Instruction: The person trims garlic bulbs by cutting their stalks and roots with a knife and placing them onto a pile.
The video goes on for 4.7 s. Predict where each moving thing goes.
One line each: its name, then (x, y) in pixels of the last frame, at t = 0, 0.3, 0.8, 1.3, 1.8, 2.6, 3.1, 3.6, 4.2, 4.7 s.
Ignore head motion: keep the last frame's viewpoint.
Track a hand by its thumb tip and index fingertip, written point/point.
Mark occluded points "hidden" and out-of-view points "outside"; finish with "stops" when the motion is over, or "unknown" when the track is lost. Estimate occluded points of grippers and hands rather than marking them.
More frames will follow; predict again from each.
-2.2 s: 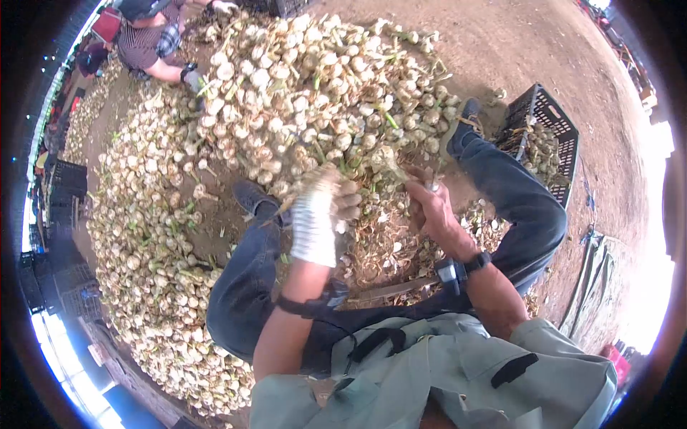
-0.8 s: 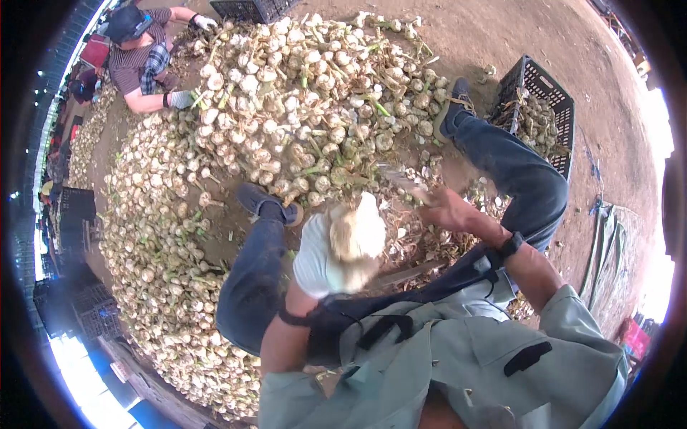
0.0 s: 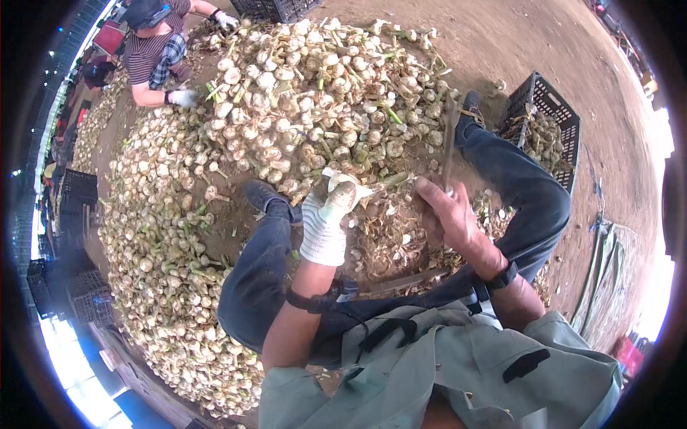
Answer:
broad steel knife: (449, 150) (400, 197) (400, 114) (448, 147) (393, 219) (403, 215) (414, 173) (392, 196) (417, 156) (427, 154)
garlic bulb with stalk: (343, 191) (333, 182) hidden hidden hidden hidden hidden hidden hidden hidden
garlic bulb with stalk: hidden hidden (391, 144) (379, 137) (372, 198) (368, 222) (365, 196) (337, 186) (332, 189) (370, 206)
left hand: (346, 182)/(352, 176) (300, 186)/(315, 174) (138, 219)/(159, 175) (349, 162)/(356, 159) (390, 227)/(388, 199) (387, 244)/(380, 224) (391, 207)/(379, 188) (337, 181)/(330, 165) (326, 178)/(331, 172) (391, 216)/(375, 214)
right hand: (417, 182)/(418, 202) (396, 238)/(403, 247) (398, 134)/(411, 140) (405, 172)/(407, 171) (413, 241)/(422, 230) (421, 239)/(426, 234) (386, 217)/(385, 211) (389, 232)/(402, 252) (376, 189)/(376, 187) (404, 195)/(408, 203)

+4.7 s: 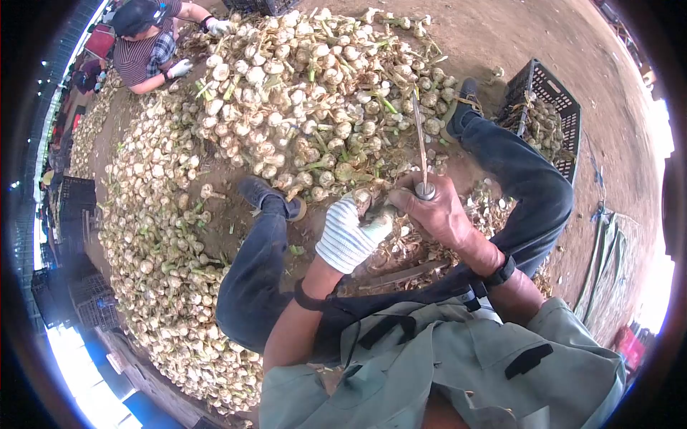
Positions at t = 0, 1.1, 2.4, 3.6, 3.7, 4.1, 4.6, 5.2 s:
broad steel knife: (421, 148) (411, 162) (445, 180) (417, 175) (398, 176) (434, 160) (393, 213) (358, 154)
garlic bulb with stalk: (362, 204) (114, 293) hidden hidden hidden hidden hidden hidden
garlic bulb with stalk: hidden hidden (383, 185) (366, 198) (353, 184) (330, 182) (299, 185) hidden
left hand: (385, 213)/(369, 211) (114, 300)/(108, 268) (404, 203)/(386, 167) (399, 212)/(380, 180) (368, 191)/(354, 166) (337, 180)/(335, 169) (291, 167)/(303, 158) (126, 234)/(143, 191)
right hand: (397, 193)/(402, 199) (404, 189)/(417, 201) (429, 216)/(427, 206) (407, 212)/(405, 204) (383, 218)/(387, 212) (401, 185)/(405, 193) (398, 243)/(401, 239) (354, 173)/(373, 178)

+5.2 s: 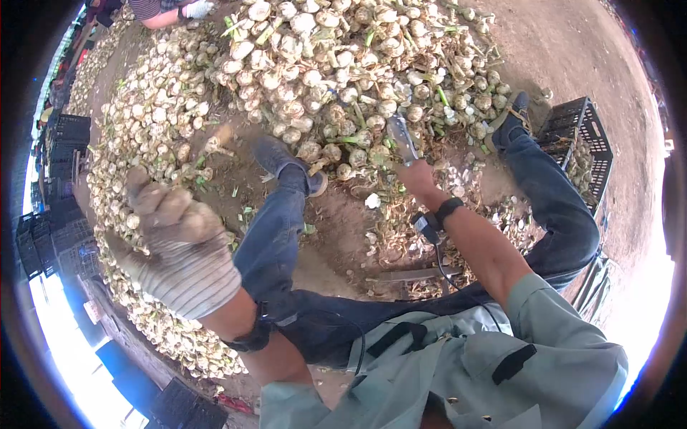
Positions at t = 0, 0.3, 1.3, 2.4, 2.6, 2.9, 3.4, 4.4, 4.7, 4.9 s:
broad steel knife: (403, 140) (452, 148) (448, 249) (549, 174) (459, 211) (462, 161) (442, 127) (457, 262) (449, 279) (485, 206)
garlic bulb with stalk: (379, 157) (400, 141) (452, 206) (411, 173) (421, 188) (64, 313) hidden hidden hidden hidden
garlic bulb with stalk: hidden hidden hidden hidden hidden hidden (405, 140) (440, 211) (443, 233) (424, 285)
left hand: (108, 235)/(134, 169) (305, 151)/(320, 143) (441, 244)/(454, 226) (412, 172)/(424, 157) (400, 188)/(410, 159) (72, 330)/(52, 223) (252, 150)/(292, 129) (424, 260)/(413, 212) (433, 268)/(435, 236) (442, 276)/(440, 243)
right hand: (394, 161)/(411, 170) (429, 171)/(424, 187) (472, 277)/(479, 262) (512, 202)/(494, 213) (445, 249)/(454, 259) (449, 188)/(450, 190) (422, 149)/(426, 159) (484, 285)/(490, 270) (475, 295)/(482, 281) (482, 238)/(480, 241)

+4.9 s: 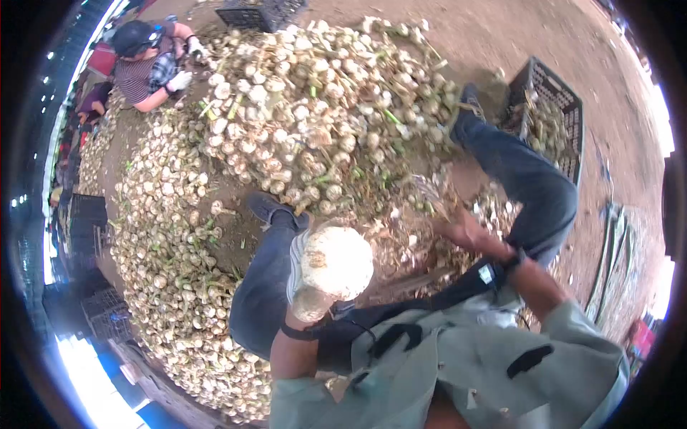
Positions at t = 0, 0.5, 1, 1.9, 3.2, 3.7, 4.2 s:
broad steel knife: (432, 197) (422, 166) (421, 141) (367, 125) (370, 242) (402, 200) (412, 172)
garlic bulb with stalk: (337, 262) (337, 207) (358, 216) hidden hidden hidden hidden
garlic bulb with stalk: hidden hidden hidden hidden (371, 209) (370, 228) (338, 199)
left hand: (343, 251)/(349, 230) (316, 213)/(329, 186) (379, 217)/(372, 215) (155, 230)/(169, 195) (379, 245)/(378, 224) (391, 245)/(382, 219) (340, 207)/(340, 185)
right hand: (435, 226)/(439, 230) (386, 210)/(393, 219) (410, 195)/(417, 186) (364, 141)/(379, 148) (401, 258)/(411, 242) (421, 229)/(422, 230) (384, 216)/(391, 217)

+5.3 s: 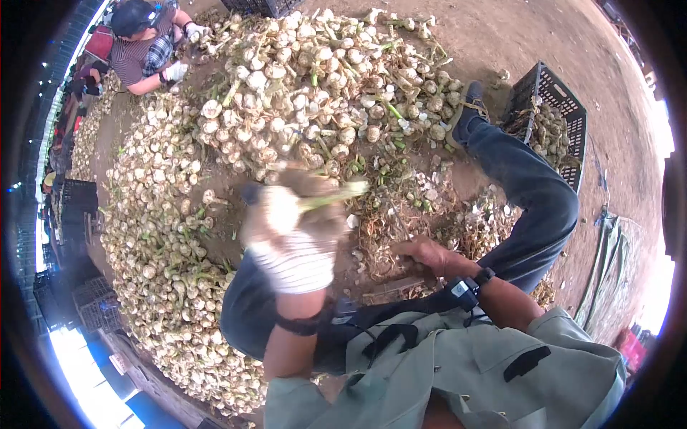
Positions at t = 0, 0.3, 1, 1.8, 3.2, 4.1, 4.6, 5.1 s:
broad steel knife: (399, 223) (437, 130) (379, 184) (391, 222) (422, 214) (437, 176) (477, 152) (446, 153)
garlic bulb with stalk: hidden hidden hidden (358, 196) (370, 220) (336, 201) (368, 228) (334, 212)
left hand: (260, 199)/(292, 169) (116, 287)/(105, 243) (259, 170)/(276, 162) (376, 218)/(370, 196) (392, 240)/(386, 207) (328, 202)/(340, 186) (371, 215)/(381, 217) (340, 195)/(340, 200)
right hand: (398, 252)/(408, 259) (424, 155)/(431, 159) (387, 194)/(387, 179) (405, 249)/(409, 237) (418, 239)/(419, 240) (403, 214)/(406, 219) (439, 195)/(439, 193) (420, 210)/(420, 218)

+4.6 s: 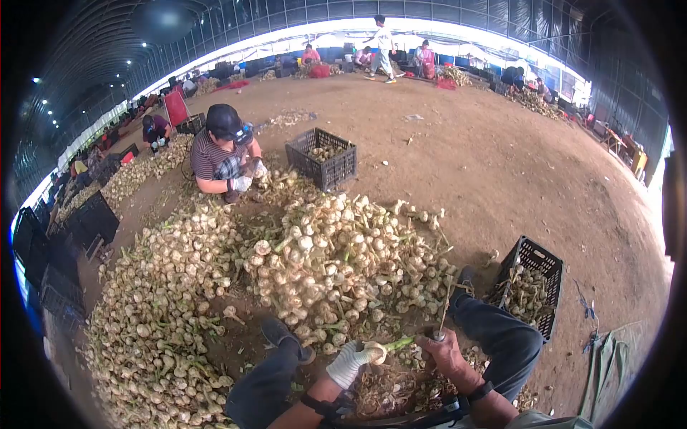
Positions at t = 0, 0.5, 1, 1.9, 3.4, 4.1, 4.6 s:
broad steel knife: (444, 311) (426, 312) (409, 336) (404, 303) (385, 365) (396, 365) (420, 355)
garlic bulb with stalk: (374, 352) (352, 342) (144, 322) hidden hidden hidden hidden
garlic bulb with stalk: hidden hidden hidden (381, 310) (373, 347) (385, 350) (386, 357)
left hand: (378, 343)/(383, 347) (358, 332)/(357, 337) (144, 338)/(151, 305) (360, 328)/(365, 319) (383, 371)/(385, 355) (385, 367)/(387, 350) (389, 373)/(398, 357)
right hand: (420, 335)/(420, 336) (407, 343)/(407, 350) (402, 354)/(407, 365) (385, 324)/(384, 324) (400, 375)/(406, 369) (403, 378)/(397, 368) (411, 365)/(417, 370)

